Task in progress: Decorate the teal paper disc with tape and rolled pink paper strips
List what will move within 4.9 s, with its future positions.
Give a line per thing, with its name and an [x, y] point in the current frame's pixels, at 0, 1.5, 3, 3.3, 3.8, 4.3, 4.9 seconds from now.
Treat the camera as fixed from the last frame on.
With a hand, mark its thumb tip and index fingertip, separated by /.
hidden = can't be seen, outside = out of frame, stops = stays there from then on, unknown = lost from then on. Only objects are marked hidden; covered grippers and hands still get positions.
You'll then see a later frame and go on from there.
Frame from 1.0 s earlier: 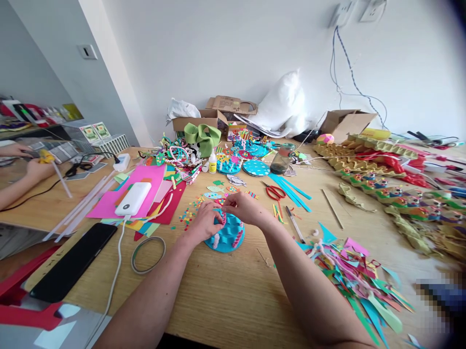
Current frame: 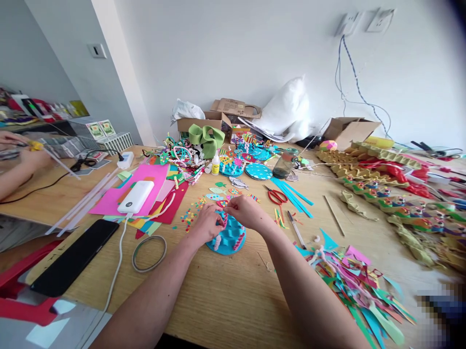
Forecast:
rolled pink paper strip: hidden hidden hidden [253, 215] [253, 215] [251, 196] [219, 203]
left hand: [224, 228]/[222, 227] [224, 227]/[223, 227] [215, 224]/[223, 218] [211, 215]/[221, 209] [207, 211]/[215, 204] [210, 204]/[212, 197] [221, 203]/[221, 202]
right hand: [226, 207]/[230, 216] [228, 215]/[224, 210] [238, 206]/[229, 207] [257, 188]/[253, 187] [260, 210]/[261, 209] [250, 190]/[251, 197] [220, 197]/[220, 203]

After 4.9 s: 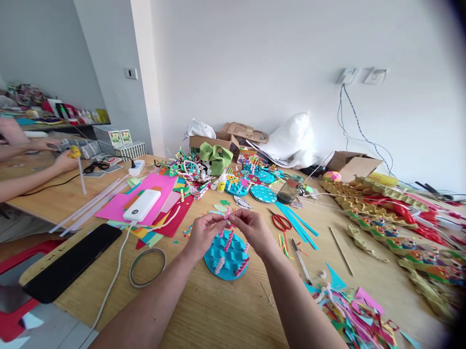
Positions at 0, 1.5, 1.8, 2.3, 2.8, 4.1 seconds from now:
rolled pink paper strip: [226, 222] [211, 235] [208, 236] stops
left hand: [228, 221]/[228, 220] [213, 244]/[211, 241] [209, 243]/[208, 243] stops
right hand: [228, 216]/[227, 221] [215, 227]/[214, 229] [210, 225]/[208, 228] [215, 227]/[212, 230] stops

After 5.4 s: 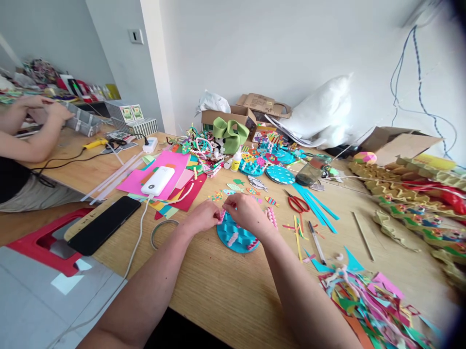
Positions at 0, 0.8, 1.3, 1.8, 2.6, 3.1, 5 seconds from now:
left hand: [219, 221]/[220, 224] [220, 221]/[221, 224] [220, 222]/[220, 224] [219, 223]/[221, 225] [225, 221]/[223, 215] [226, 215]/[225, 215] [220, 194]/[223, 204]

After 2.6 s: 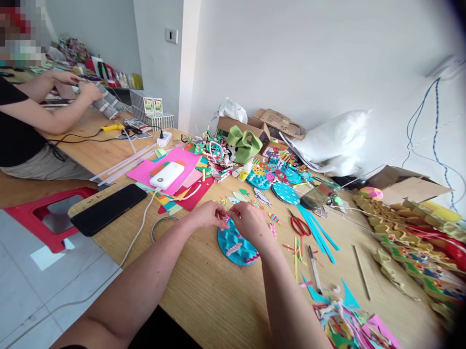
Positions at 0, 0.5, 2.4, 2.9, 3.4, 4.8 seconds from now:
left hand: [228, 228]/[226, 222] [230, 222]/[229, 222] [229, 201]/[229, 211] [235, 220]/[232, 215] [224, 229]/[224, 229] [221, 229]/[221, 231]

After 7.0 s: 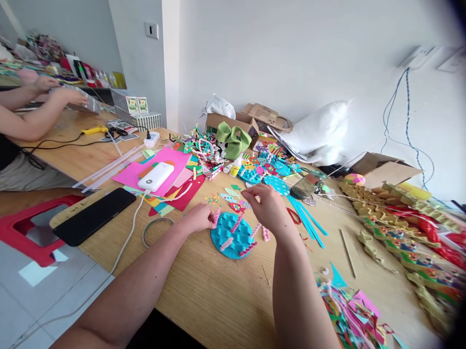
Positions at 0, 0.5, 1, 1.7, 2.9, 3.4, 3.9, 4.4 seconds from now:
rolled pink paper strip: [265, 234] [265, 234] [265, 234] [275, 226] [275, 179] stops
left hand: [214, 227]/[215, 227] [214, 228]/[215, 225] [206, 218]/[217, 214] [207, 211]/[215, 207] [269, 193]/[262, 191] [269, 193]/[264, 198] stops
right hand: [245, 193]/[241, 197] [279, 194]/[275, 197] [267, 220]/[270, 220] [276, 221]/[273, 221] [268, 182]/[264, 188] [268, 183]/[264, 185] [270, 183]/[266, 186] [265, 185]/[262, 190]

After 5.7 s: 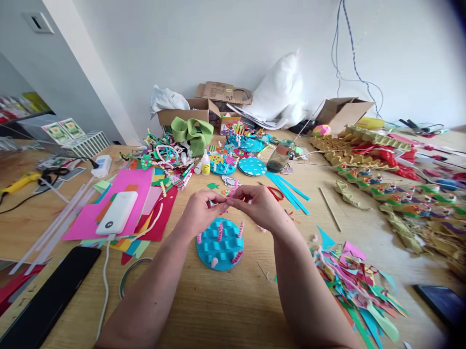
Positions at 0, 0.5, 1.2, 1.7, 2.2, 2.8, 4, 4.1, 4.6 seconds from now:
rolled pink paper strip: [225, 200] [218, 199] [214, 206] [208, 205] [209, 208] [210, 213] stops
left hand: [232, 205]/[231, 204] [213, 199]/[212, 197] [216, 217]/[216, 213] [210, 216]/[210, 214] [209, 218]/[208, 217] [208, 220]/[210, 220] [211, 221]/[210, 225] stops
right hand: [226, 200]/[229, 206] [230, 200]/[235, 204] [213, 208]/[220, 210] [219, 197]/[218, 194] [217, 200]/[216, 200] [219, 195]/[217, 198] stops

